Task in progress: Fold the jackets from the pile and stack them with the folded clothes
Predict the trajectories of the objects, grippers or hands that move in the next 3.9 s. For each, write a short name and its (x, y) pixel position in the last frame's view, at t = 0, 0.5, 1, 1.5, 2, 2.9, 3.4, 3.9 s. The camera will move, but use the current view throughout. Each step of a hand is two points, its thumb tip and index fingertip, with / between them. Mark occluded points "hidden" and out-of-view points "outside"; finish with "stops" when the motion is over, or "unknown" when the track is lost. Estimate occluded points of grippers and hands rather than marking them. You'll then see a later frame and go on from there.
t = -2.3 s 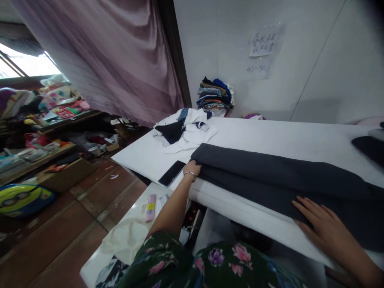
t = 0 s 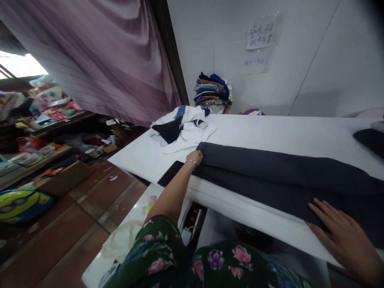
dark gray jacket: (273, 178) (272, 179) (265, 176) (259, 173) (256, 173) (258, 174) (252, 172) (252, 171)
left hand: (201, 157)/(203, 158) (190, 150)/(192, 150) (220, 159)/(219, 153) (220, 152)/(218, 150) (230, 147)/(229, 144) (229, 144)/(228, 145) (228, 141)/(227, 143) (228, 143)/(228, 140)
right hand: (312, 227)/(308, 205) (311, 226)/(307, 205) (308, 190)/(305, 176) (319, 173)/(316, 166) (323, 164)/(327, 162) (319, 164)/(316, 162) (320, 158)/(315, 156) (318, 160)/(313, 158)

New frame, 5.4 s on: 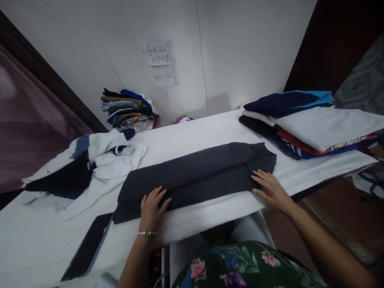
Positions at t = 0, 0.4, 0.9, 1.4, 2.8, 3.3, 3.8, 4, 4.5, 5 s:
dark gray jacket: (199, 174) (201, 175) (204, 175) (213, 175) (210, 176) (208, 175) (201, 175) (197, 176) (194, 176) (194, 177)
left hand: (167, 198)/(166, 190) (166, 204)/(168, 197) (157, 205)/(164, 200) (136, 212)/(142, 205) (135, 204)/(133, 205) (126, 199)/(127, 195) (157, 186)/(152, 180) stops
right hand: (255, 189)/(250, 177) (257, 187)/(250, 180) (257, 188)/(250, 182) (246, 195)/(240, 186) (241, 194)/(235, 185) (234, 191)/(229, 180) (224, 174)/(222, 163) (230, 165)/(228, 160) (259, 148)/(256, 145) (264, 145)/(263, 147)

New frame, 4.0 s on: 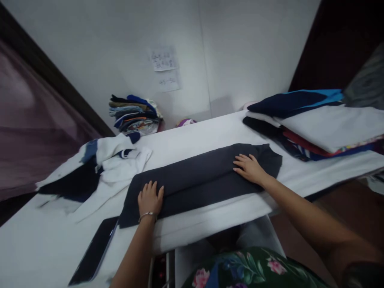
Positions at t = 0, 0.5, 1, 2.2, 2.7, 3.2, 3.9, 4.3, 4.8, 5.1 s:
dark gray jacket: (202, 179) (198, 179) (198, 180) (201, 180) (202, 179) (212, 178) (214, 177) (213, 178) (208, 179) (206, 179)
left hand: (161, 188)/(156, 182) (161, 187)/(155, 182) (161, 187)/(155, 182) (162, 187)/(156, 182) (162, 188)/(156, 182) (152, 190)/(146, 186) (143, 190)/(134, 195) (145, 181)/(138, 177) (165, 183)/(161, 178) (164, 184)/(160, 178)
right hand: (235, 168)/(232, 162) (265, 149)/(262, 146) (270, 146)/(268, 148) (281, 148)/(279, 151) (228, 156)/(226, 150) (227, 165)/(225, 158) (229, 166)/(227, 158) (227, 165)/(226, 158) (213, 161)/(210, 155) (192, 174)/(192, 167)

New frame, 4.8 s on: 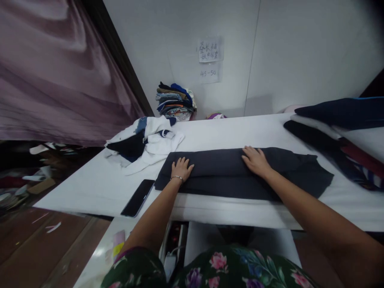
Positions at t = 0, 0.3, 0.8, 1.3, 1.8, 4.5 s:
right hand: (242, 157)/(240, 151) (219, 163)/(219, 158) (263, 158)/(264, 156) (238, 149)/(235, 151) (234, 151)/(233, 153) (366, 188)/(378, 174)

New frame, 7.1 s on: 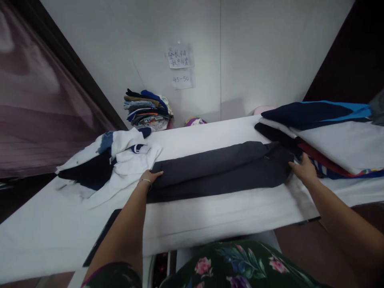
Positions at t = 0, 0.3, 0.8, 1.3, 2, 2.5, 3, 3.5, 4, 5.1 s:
left hand: (161, 171)/(151, 168) (181, 166)/(176, 158) (185, 171)/(179, 165) unknown
right hand: (285, 159)/(293, 151) (251, 156)/(251, 145) (247, 165)/(248, 156) (228, 149)/(231, 143) (237, 154)/(239, 149) (233, 162)/(232, 156) (234, 165)/(232, 159) (224, 168)/(224, 160) (225, 168)/(224, 160) (227, 171)/(226, 161)

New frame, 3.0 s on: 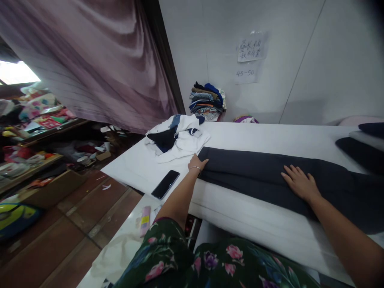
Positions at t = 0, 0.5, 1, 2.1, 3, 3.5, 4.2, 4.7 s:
dark gray jacket: (268, 176) (268, 177) (269, 177) (265, 176) (255, 171) (252, 169) (254, 171) (259, 172)
left hand: (208, 160)/(197, 155) (206, 160)/(198, 156) (204, 170)/(201, 173) (217, 164)/(212, 157) (226, 164)/(223, 156) stops
right hand: (284, 176)/(283, 169) (271, 174)/(272, 166) (271, 174)/(272, 166) (273, 178)/(275, 168) (316, 172)/(324, 167) (361, 176)/(365, 173) outside (311, 187)/(314, 176)

